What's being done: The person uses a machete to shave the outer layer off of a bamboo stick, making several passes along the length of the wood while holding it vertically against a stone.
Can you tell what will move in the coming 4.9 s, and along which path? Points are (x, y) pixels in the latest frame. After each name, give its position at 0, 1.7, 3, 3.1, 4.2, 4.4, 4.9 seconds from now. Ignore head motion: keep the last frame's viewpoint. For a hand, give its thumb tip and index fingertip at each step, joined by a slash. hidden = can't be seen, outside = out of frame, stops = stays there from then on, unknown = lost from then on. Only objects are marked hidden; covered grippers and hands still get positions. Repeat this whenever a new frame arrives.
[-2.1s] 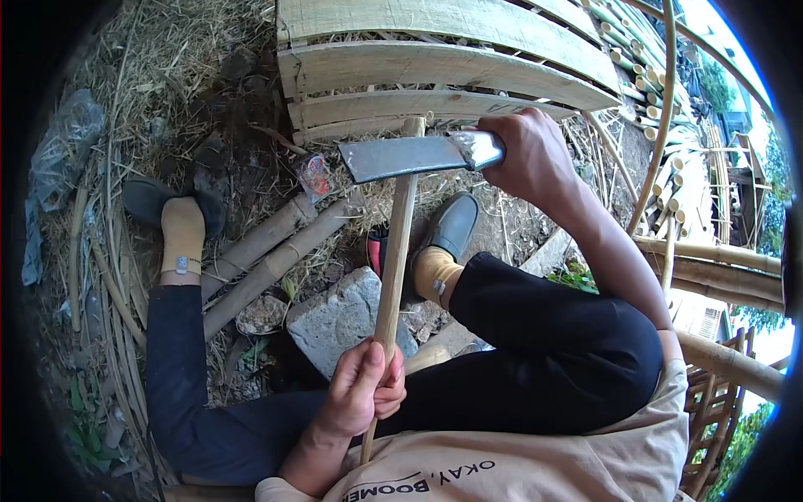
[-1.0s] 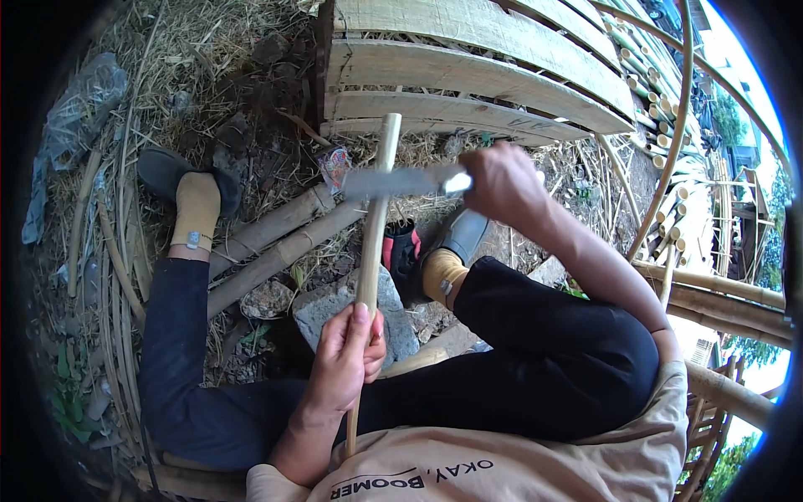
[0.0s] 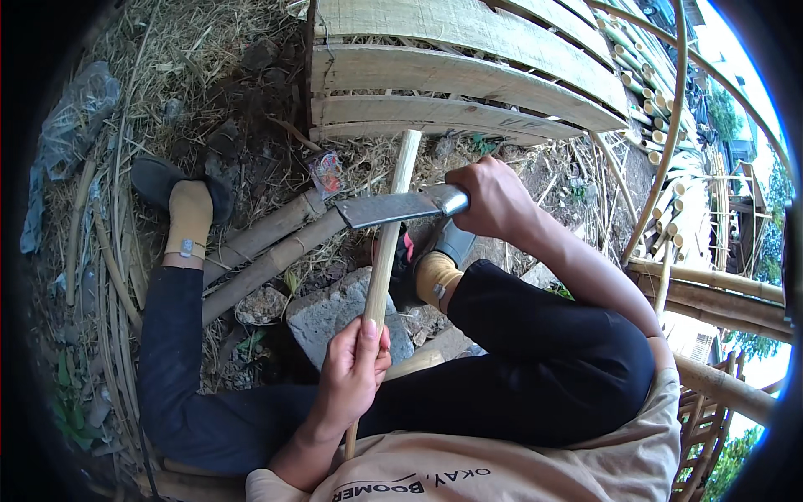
steel machete: (417, 205) (481, 111) (452, 146) (455, 145) (443, 156) (451, 159) (489, 133)
bamboo stick: (378, 289) (401, 294) (375, 290) (374, 292) (380, 291) (385, 292) (363, 285)
left hand: (369, 317)/(385, 344) (382, 339)/(397, 370) (363, 331)/(380, 360) (365, 332)/(381, 361) (373, 342)/(385, 367) (375, 344)/(386, 370) (341, 334)/(361, 368)
right hand: (462, 208)/(461, 198) (522, 147)/(521, 138) (504, 155)/(501, 145) (507, 152)/(505, 143) (493, 171)/(488, 157) (502, 163)/(498, 150) (515, 159)/(518, 158)

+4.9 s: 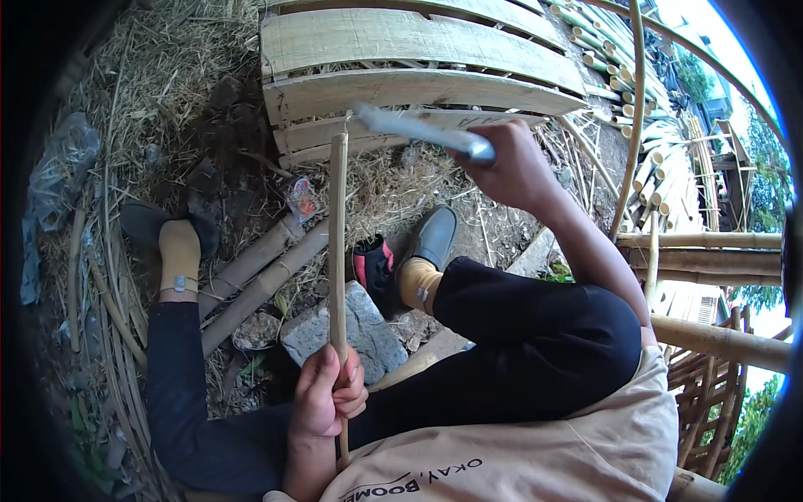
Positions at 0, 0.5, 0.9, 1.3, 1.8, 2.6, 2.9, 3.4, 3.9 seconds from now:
steel machete: (437, 136) (403, 170) (504, 43) (431, 157) (413, 179) (714, 113) (590, 98) (512, 141) (477, 198)
bamboo stick: (338, 296) (355, 303) (406, 324) (356, 305) (358, 303) (339, 299) (367, 315) (345, 367) (317, 362)
left hand: (324, 344)/(347, 374) (348, 359)/(369, 383) (373, 374)/(386, 397) (342, 357)/(367, 382) (350, 357)/(369, 379) (344, 353)/(362, 377) (350, 354)/(370, 385) (330, 415)/(353, 440) (316, 401)/(344, 425)
right hand: (466, 156)/(469, 155) (454, 168)/(450, 155) (526, 77)/(537, 82) (469, 164)/(470, 157) (459, 180)/(452, 170) (639, 86)/(637, 106) (618, 123)/(628, 129) (582, 170)/(586, 152) (562, 185)/(562, 176)

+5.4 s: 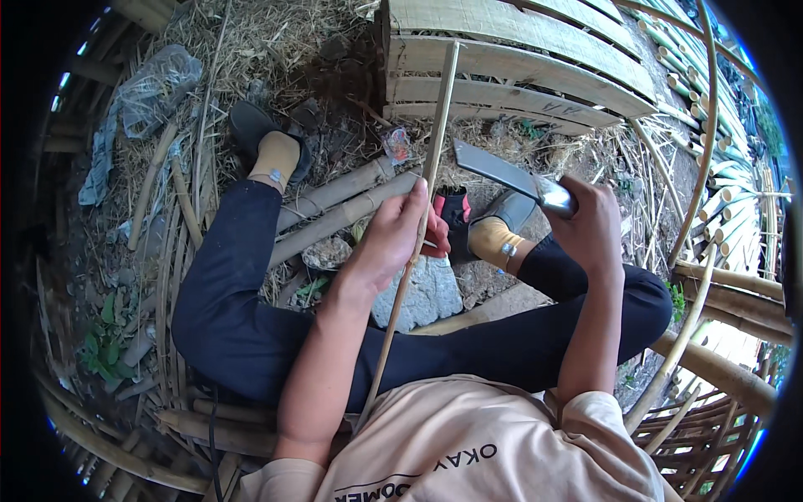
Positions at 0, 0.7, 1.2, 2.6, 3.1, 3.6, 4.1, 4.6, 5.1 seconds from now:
steel machete: (524, 182) (464, 210) (462, 209) (538, 135) (488, 162) (511, 132) (560, 139) (518, 124) (508, 129)
bamboo stick: (418, 232) (445, 221) (441, 223) (462, 248) (430, 223) (444, 231) (441, 224) (457, 245) (444, 240)
left hand: (421, 181)/(435, 225) (441, 217)/(455, 243) (431, 212)/(444, 246) (458, 257)/(453, 288) (428, 236)/(432, 258) (444, 267)/(441, 281) (432, 244)/(437, 264) (450, 273)/(450, 290) (434, 267)/(438, 284)
right hand: (547, 207)/(558, 202) (507, 226)/(515, 217) (505, 222)/(511, 212) (557, 160)/(558, 151) (516, 183)/(515, 171) (545, 159)/(548, 145) (567, 166)/(568, 160) (546, 163)/(547, 147) (548, 163)/(552, 156)

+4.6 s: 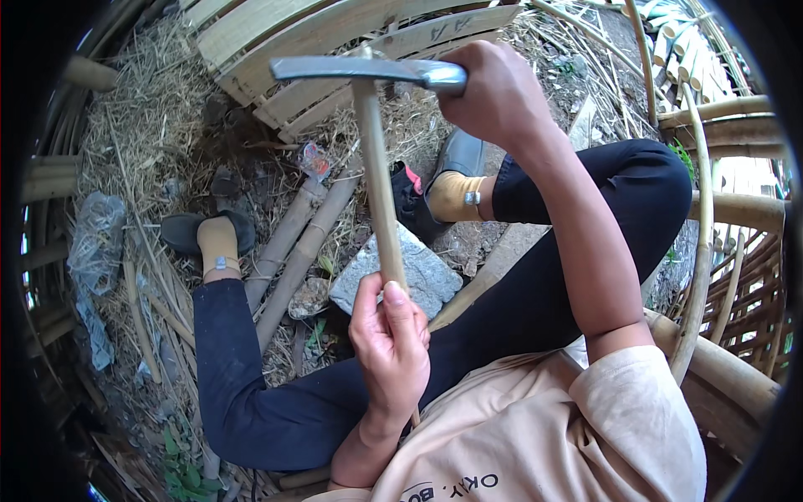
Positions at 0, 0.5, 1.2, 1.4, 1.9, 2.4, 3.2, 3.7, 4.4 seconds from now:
steel machete: (391, 70) (385, 83) (409, 94) (401, 112) (414, 59) (404, 106) (510, 70) (410, 107) (441, 33)
bamboo stick: (388, 245) (374, 245) (374, 256) (380, 239) (391, 248) (381, 253) (376, 268) (372, 275) (399, 261)
left hand: (393, 281)/(410, 295) (378, 281)/(395, 294) (372, 295)/(394, 308) (378, 303)/(403, 317) (390, 315)/(412, 332) (403, 305)/(401, 309) (391, 303)/(388, 303) (395, 317)/(386, 316) (413, 310)/(409, 307)
right hand: (447, 91)/(440, 74) (452, 89)/(453, 79) (471, 100)/(461, 82) (461, 121)/(452, 107) (465, 76)/(462, 69) (475, 115)/(467, 98) (491, 84)/(498, 82) (463, 110)/(459, 98) (423, 95)/(441, 102)

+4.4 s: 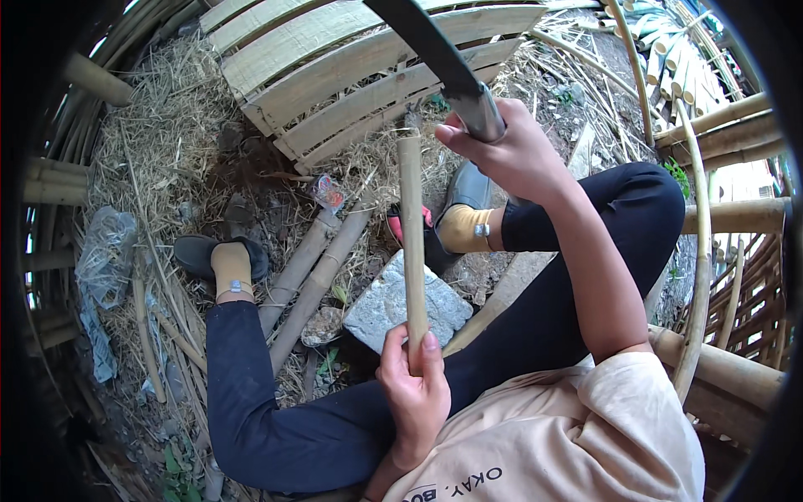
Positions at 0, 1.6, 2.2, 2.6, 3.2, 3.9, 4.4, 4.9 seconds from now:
steel machete: (454, 75) (472, 73) (493, 68) (478, 75) (423, 115) (388, 230) (376, 253) (376, 250)
bamboo stick: (415, 289) (423, 298) (436, 299) (369, 306) (364, 298) (355, 271) (348, 284) (346, 294)
left hand: (429, 334)/(425, 332) (436, 342)/(436, 343) (436, 340)/(440, 345) (393, 343)/(399, 346) (385, 342)/(391, 344) (342, 290)/(377, 295) (346, 297)/(372, 301) (345, 307)/(370, 315)
right hand: (439, 134)/(454, 140) (443, 140)/(444, 140) (462, 131)/(459, 133) (424, 143)/(428, 135) (420, 173)/(432, 167) (444, 224)/(448, 208) (434, 232)/(438, 222) (418, 219)/(410, 207)

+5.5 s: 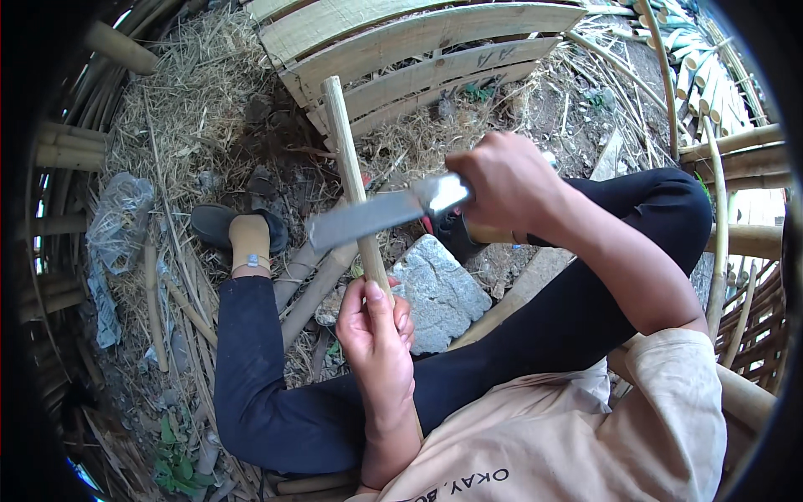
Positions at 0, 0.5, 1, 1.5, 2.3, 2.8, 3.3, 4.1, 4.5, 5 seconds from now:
steel machete: (408, 205) (400, 219) (428, 219) (433, 209) (415, 221) (463, 89) (420, 226) (405, 225) (413, 205) (452, 111)
bamboo stick: (373, 260) (374, 267) (383, 268) (392, 270) (394, 270) (415, 279) (392, 275) (395, 269) (395, 267) (417, 263)
left hand: (374, 281)/(397, 287) (385, 284)/(405, 289) (379, 279)/(404, 288) (395, 283)/(421, 293) (392, 285)/(412, 294) (407, 289)/(429, 295) (396, 290)/(415, 297) (398, 284)/(418, 290) (398, 286)/(417, 293) (418, 283)/(436, 286)
right hand: (469, 193)/(468, 184) (458, 174)/(461, 171) (473, 204)/(466, 193) (475, 171)/(465, 159) (461, 192)/(458, 180) (507, 116)/(491, 96) (467, 201)/(461, 189) (462, 208)/(460, 197) (458, 171)/(452, 163) (492, 131)/(484, 121)

